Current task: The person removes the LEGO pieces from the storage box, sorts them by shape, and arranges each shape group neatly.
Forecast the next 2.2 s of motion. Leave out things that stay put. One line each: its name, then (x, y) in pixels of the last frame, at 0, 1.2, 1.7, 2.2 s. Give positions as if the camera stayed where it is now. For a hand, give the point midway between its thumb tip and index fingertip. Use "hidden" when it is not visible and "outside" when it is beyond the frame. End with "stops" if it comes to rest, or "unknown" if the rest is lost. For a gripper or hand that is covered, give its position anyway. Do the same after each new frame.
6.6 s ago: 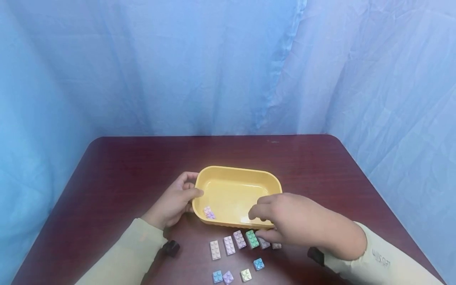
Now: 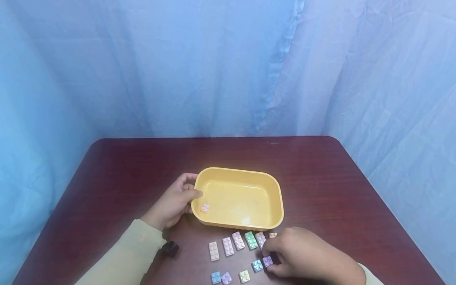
right hand: (270, 262) (263, 268) (259, 270) unknown

